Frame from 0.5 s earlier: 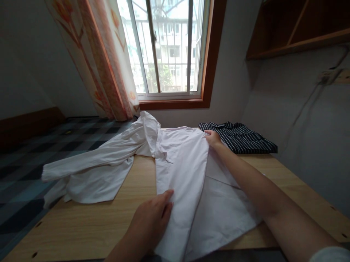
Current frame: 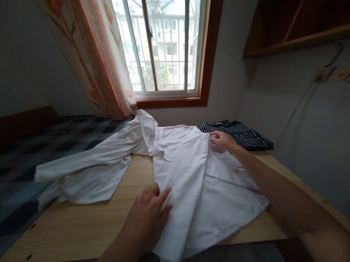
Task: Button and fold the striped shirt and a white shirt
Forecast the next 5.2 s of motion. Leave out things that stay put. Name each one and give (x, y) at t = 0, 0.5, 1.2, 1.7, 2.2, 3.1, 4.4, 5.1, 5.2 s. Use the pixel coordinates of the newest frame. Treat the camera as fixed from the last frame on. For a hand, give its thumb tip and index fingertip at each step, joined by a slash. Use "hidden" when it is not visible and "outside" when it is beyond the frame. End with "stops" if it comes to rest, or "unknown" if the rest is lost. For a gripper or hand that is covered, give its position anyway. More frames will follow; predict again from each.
left hand: (166, 203)/(171, 191) (212, 187)/(216, 175) (218, 185)/(213, 154) (211, 167)/(211, 159) (191, 153)/(189, 146) unknown
right hand: (211, 139)/(208, 135) (244, 165)/(244, 165) (234, 159)/(236, 162) (237, 161)/(234, 158) (235, 164)/(236, 165) (215, 173)/(216, 177) unknown

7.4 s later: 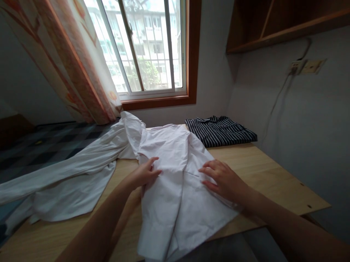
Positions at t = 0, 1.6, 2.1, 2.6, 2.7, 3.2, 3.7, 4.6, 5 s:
right hand: (206, 180)/(200, 173) (178, 178)/(173, 164) (164, 172)/(165, 172) (208, 169)/(207, 167) (210, 171)/(212, 169) (208, 162)/(210, 160) (190, 135)/(188, 133) (200, 135)/(198, 134) (199, 135)/(197, 134)

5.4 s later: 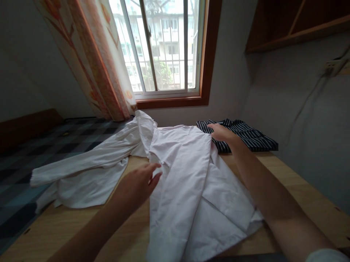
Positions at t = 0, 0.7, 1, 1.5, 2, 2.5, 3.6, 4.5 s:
white button-up collared shirt: (190, 182) (189, 183) (190, 189) (191, 190) (191, 188) (192, 191) (193, 193) (191, 190)
left hand: (159, 174)/(160, 168) (153, 145)/(149, 147) (150, 150)/(148, 149) (166, 148)/(166, 149) (166, 143)/(163, 139) (155, 150)/(152, 154) (166, 160)/(169, 157) (172, 150)/(166, 145)
right hand: (212, 135)/(206, 128) (187, 193)/(182, 177) (190, 214)/(185, 190) (182, 185)/(177, 178) (182, 194)/(175, 180) (182, 198)/(174, 185) stops

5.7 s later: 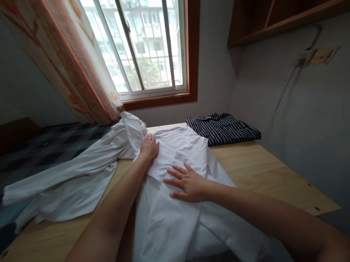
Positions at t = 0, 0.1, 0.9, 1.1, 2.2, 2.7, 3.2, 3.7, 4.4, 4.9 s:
white button-up collared shirt: (182, 186) (182, 187) (182, 189) (182, 189) (183, 188) (184, 186) (186, 183) (179, 178) stops
left hand: (160, 142)/(155, 135) (167, 145)/(164, 139) (179, 168)/(186, 160) (188, 176)/(189, 163) (190, 180)/(189, 167) (152, 140)/(152, 137) (154, 139)/(150, 139) (145, 118)/(146, 116) (135, 191)/(142, 190) (145, 193)/(147, 195)
right hand: (170, 198)/(163, 182) (168, 201)/(162, 184) (188, 158)/(187, 150) (189, 157)/(188, 150) (186, 141)/(186, 137) (191, 132)/(194, 129) (189, 129)/(188, 129) (188, 109)/(189, 108) (216, 162)/(214, 162) (214, 168)/(212, 165)

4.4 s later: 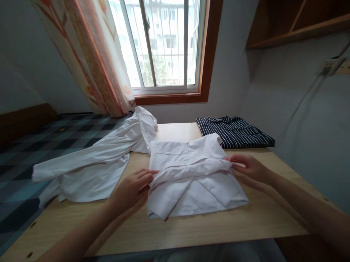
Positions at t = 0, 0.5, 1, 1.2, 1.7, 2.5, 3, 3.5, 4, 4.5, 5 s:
left hand: (149, 183)/(155, 182) (158, 186)/(159, 188) (152, 199)/(164, 200) (146, 207)/(164, 204) (147, 200)/(158, 201) (154, 144)/(151, 150) (152, 144)/(151, 148) (153, 143)/(153, 151) (152, 144)/(148, 141) (177, 157)/(178, 149) (175, 157)/(169, 147)
right hand: (229, 164)/(226, 164) (225, 170)/(222, 167) (239, 182)/(236, 187) (239, 186)/(237, 191) (240, 166)/(235, 165) (211, 139)/(215, 143) (216, 138)/(220, 140) (217, 134)/(218, 137) (219, 137)/(215, 134) (196, 152)/(194, 146) (196, 152)/(195, 146)

